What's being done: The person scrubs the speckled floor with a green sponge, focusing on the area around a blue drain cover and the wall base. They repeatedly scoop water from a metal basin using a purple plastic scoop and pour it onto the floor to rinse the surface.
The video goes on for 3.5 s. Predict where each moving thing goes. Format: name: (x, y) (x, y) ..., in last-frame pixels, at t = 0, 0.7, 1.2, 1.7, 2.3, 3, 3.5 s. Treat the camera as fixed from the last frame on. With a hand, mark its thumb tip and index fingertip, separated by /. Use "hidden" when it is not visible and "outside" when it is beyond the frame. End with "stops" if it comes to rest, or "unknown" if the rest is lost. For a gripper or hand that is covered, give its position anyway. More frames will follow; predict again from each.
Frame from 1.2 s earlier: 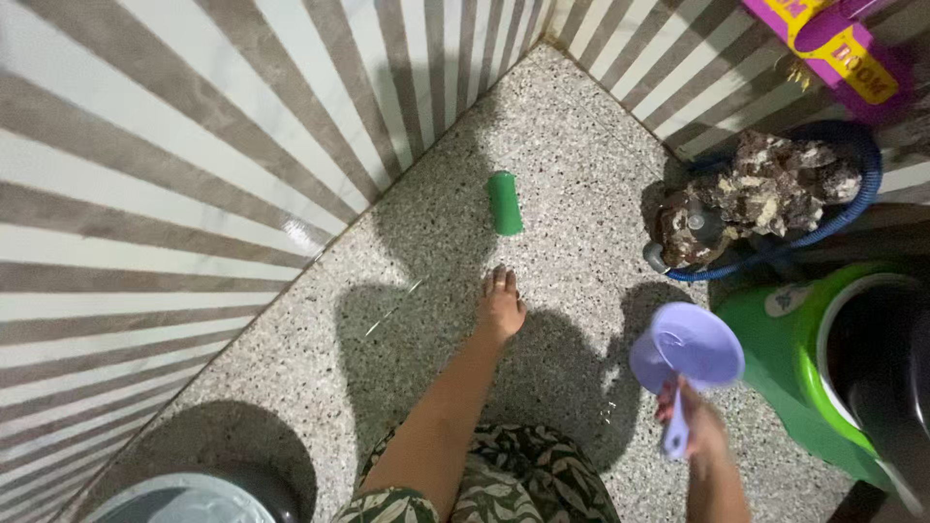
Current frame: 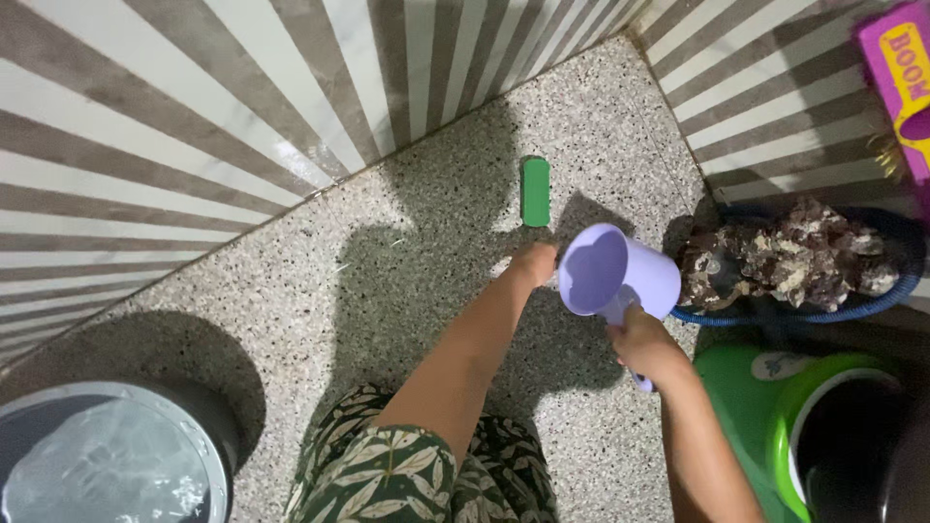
purple plastic scoop: (619, 276) (643, 312) (622, 283) stops
green scrub brush: (535, 192) (535, 192) (448, 202) (503, 121) (472, 93) (432, 93) (342, 156)
left hand: (552, 265)/(553, 260) (436, 253)/(422, 220) (412, 245)/(396, 213) (411, 236)/(396, 206) (409, 234)/(392, 200) (413, 236)/(392, 203) (413, 235)/(394, 208)
right hand: (610, 328)/(622, 307) (620, 355)/(677, 355) (487, 184)/(496, 186) (501, 136)/(512, 138) (469, 108)/(483, 102) (412, 104)/(427, 109) (359, 161)/(374, 157)

